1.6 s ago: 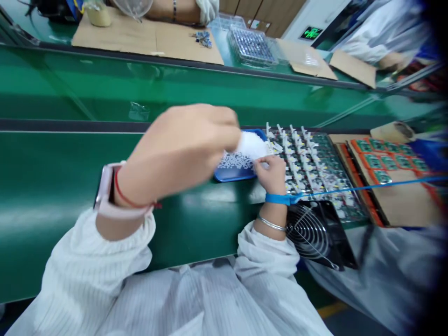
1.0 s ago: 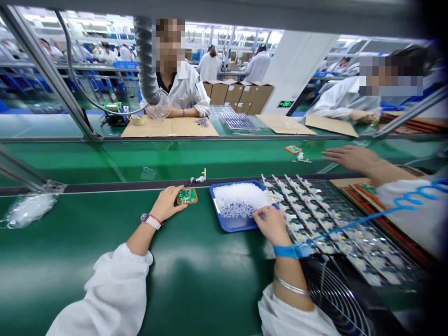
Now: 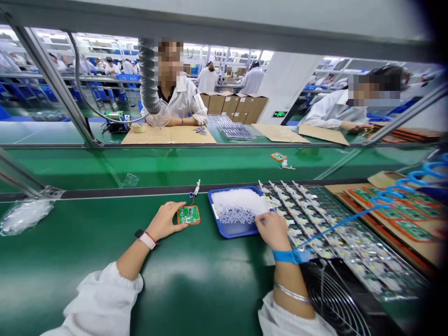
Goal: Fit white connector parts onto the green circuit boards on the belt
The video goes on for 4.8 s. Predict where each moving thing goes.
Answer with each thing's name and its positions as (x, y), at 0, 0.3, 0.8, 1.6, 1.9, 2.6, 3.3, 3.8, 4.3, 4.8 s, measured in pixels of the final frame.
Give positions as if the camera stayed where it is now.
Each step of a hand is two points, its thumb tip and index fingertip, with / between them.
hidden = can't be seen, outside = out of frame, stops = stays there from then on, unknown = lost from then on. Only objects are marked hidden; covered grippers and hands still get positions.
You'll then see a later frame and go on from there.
green circuit board in orange frame: (188, 216) (188, 215) (188, 215) (189, 224) (189, 228) stops
left hand: (187, 225)/(187, 204) (186, 224)/(184, 203) (184, 222)/(183, 204) (186, 235)/(187, 213) (188, 221)/(190, 220) (189, 221)/(190, 223) (188, 222)/(188, 218) (188, 223)/(189, 215) (187, 223)/(189, 218) (190, 221)/(191, 222)
right hand: (259, 218)/(258, 222) (260, 217)/(257, 219) (260, 217)/(256, 219) (247, 213)/(244, 216) (195, 220)/(195, 224) (192, 221)/(193, 225) (204, 217)/(202, 221) (258, 220)/(257, 224) (256, 222)/(254, 227) (196, 223)/(195, 227)

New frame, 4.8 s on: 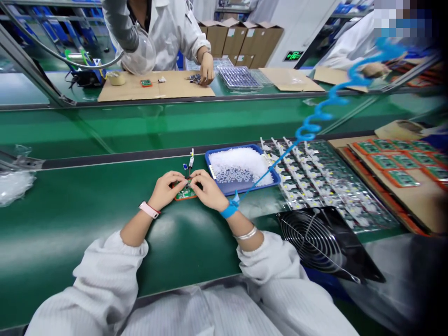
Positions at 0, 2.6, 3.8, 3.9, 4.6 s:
green circuit board in orange frame: (186, 191) (133, 137) stops
left hand: (186, 182)/(187, 183) (189, 158)/(186, 146) (192, 189)/(194, 177) (192, 189)/(193, 177) (194, 187)/(196, 173)
right hand: (192, 184)/(192, 187) (186, 177)/(187, 176) (185, 186)/(192, 192) (185, 186)/(192, 192) (197, 174)/(190, 183)

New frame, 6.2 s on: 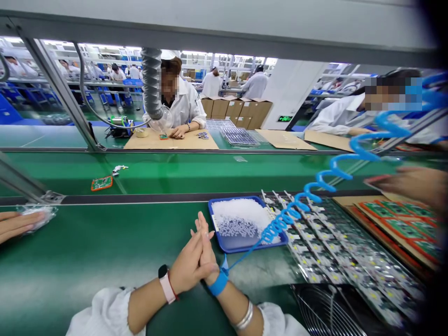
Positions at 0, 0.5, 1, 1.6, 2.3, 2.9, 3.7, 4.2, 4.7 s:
green circuit board in orange frame: (163, 137) (163, 137) (163, 137) (163, 137) (175, 180) (184, 211) (183, 232) (188, 237) (192, 238)
left hand: (217, 268)/(215, 232) (218, 270)/(216, 234) (218, 271)/(214, 229) (217, 281)/(207, 227) (186, 226)/(182, 203) (185, 218)/(180, 193) (183, 246)/(184, 223) (183, 250)/(185, 228) (188, 228)/(191, 229)

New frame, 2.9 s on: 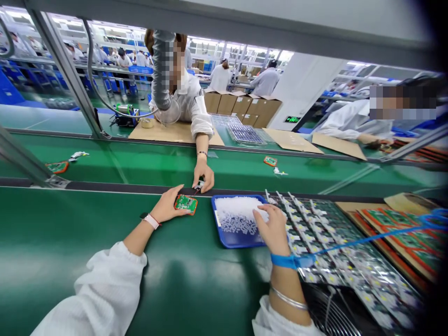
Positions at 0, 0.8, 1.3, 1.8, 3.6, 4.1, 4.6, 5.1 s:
green circuit board in orange frame: (186, 204) (194, 228) (192, 231) (186, 232) (192, 231) (188, 232) stops
left hand: (189, 211)/(184, 186) (185, 238)/(187, 216) (185, 242)/(187, 221) (192, 221)/(194, 223) (191, 224)/(191, 219) (190, 224)/(191, 219) (191, 223)/(192, 225) (190, 223)/(190, 227)
right hand: (255, 212)/(256, 210) (259, 231)/(258, 235) (258, 232)/(257, 237) (202, 223)/(200, 227) (257, 234)/(255, 237) (255, 230)/(255, 235) (195, 221)/(195, 225) (195, 224)/(195, 228)

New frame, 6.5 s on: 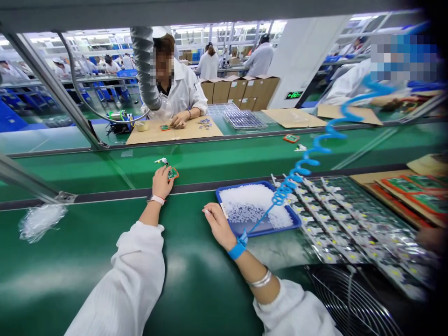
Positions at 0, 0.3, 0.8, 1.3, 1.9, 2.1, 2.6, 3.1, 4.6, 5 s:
green circuit board in orange frame: (171, 174) (115, 199) stops
green circuit board in orange frame: (165, 128) (165, 128) (165, 128) (165, 128) (165, 128) (165, 128) (165, 128) (165, 128) (165, 128) (198, 198)
left hand: (173, 178)/(171, 167) (196, 199)/(193, 184) (199, 231)/(197, 208) (193, 270)/(191, 234) outside/(173, 299) outside/(169, 297) (226, 284)/(231, 261) (225, 282)/(230, 260) (207, 238)/(211, 224) (193, 210)/(191, 193)
right hand: (206, 210)/(204, 215) (206, 210)/(202, 214) (203, 213)/(196, 216) (203, 213)/(196, 217) (188, 234)/(189, 214) (192, 251)/(195, 225) outside/(242, 314) (273, 228)/(267, 229) (272, 219)/(270, 219) (265, 230)/(264, 230)

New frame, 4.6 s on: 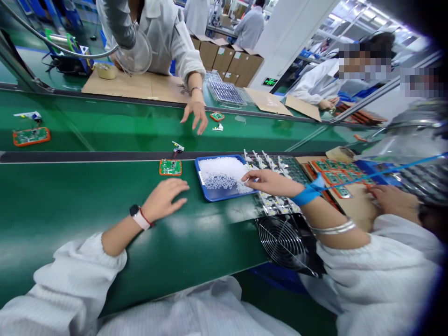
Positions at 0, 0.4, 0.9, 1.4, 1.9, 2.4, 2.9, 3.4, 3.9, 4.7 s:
green circuit board in orange frame: (170, 167) (172, 169) (171, 186) (169, 197) (168, 205) stops
left hand: (186, 200)/(190, 189) (172, 177)/(171, 160) (172, 197)/(170, 177) (169, 208)/(167, 188) (171, 194)/(173, 196) (170, 194)/(171, 198) (172, 194)/(172, 195) (172, 195)/(172, 196) (172, 191)/(174, 194) (174, 195)/(174, 197)
right hand: (243, 184)/(241, 184) (238, 191)/(236, 192) (237, 182)/(236, 185) (238, 183)/(236, 186) (173, 194)/(173, 197) (175, 195)/(176, 200) (234, 181)/(234, 185) (236, 184)/(236, 189) (176, 191)/(176, 195) (177, 194)/(176, 197)

